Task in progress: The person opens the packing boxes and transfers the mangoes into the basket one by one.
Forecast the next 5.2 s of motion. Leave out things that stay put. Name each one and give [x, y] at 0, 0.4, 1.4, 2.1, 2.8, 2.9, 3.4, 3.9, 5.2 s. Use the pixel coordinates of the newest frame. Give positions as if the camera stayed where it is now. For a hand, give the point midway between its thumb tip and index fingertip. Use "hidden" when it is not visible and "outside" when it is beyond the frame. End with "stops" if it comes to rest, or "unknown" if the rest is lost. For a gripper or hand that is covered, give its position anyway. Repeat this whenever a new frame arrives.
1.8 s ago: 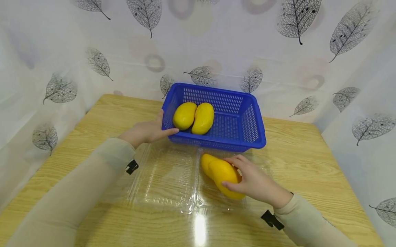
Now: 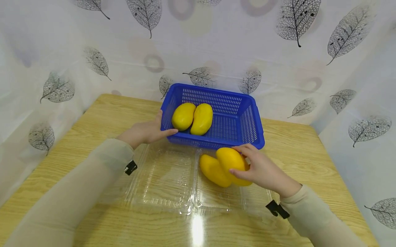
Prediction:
yellow-orange mango: [234, 166] [236, 163] [240, 154] [241, 143] [242, 130] [242, 130] [244, 127] [243, 124] [240, 120]
right hand: [230, 160] [232, 158] [237, 148] [239, 137] [239, 124] [239, 124] [240, 120] [241, 118] [236, 114]

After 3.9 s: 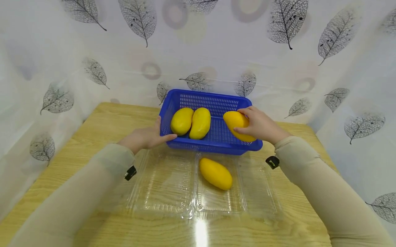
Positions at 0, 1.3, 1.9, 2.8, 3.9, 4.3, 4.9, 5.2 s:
yellow-orange mango: [239, 126] [236, 122] [236, 121] [234, 119] [230, 118] [229, 118] stops
right hand: [237, 120] [232, 116] [230, 115] [228, 115] [224, 114] [222, 114] [220, 116] [221, 118]

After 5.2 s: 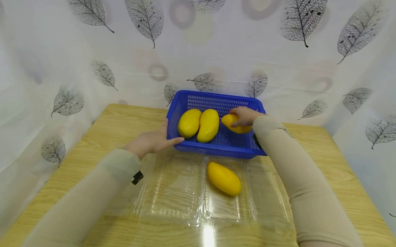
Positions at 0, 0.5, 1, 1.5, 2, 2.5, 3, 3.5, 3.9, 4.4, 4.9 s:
right hand: [230, 119] [228, 122] [228, 120] [227, 117] [230, 117] [230, 116] [231, 116] [231, 115] [230, 121] [231, 132] [233, 138]

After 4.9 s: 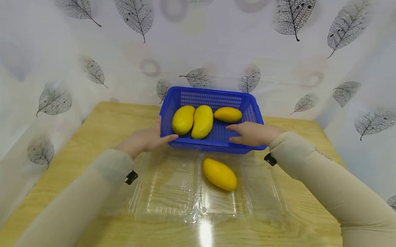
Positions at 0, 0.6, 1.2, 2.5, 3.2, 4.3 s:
yellow-orange mango: [220, 174] [220, 174] [220, 174] [218, 176] [222, 178] [232, 166]
clear plastic clamshell box: [153, 186] [153, 186] [153, 186] [153, 186] [141, 185] [134, 187]
right hand: [227, 134] [230, 142] [229, 145] [213, 174] [214, 174] [227, 164]

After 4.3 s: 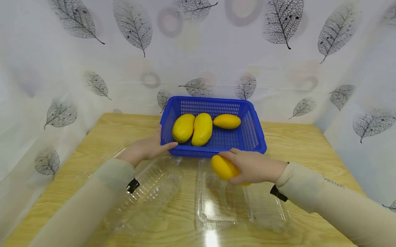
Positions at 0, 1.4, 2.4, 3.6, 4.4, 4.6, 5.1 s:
yellow-orange mango: [230, 170] [230, 145] [230, 131] stops
right hand: [224, 168] [225, 142] [225, 132] stops

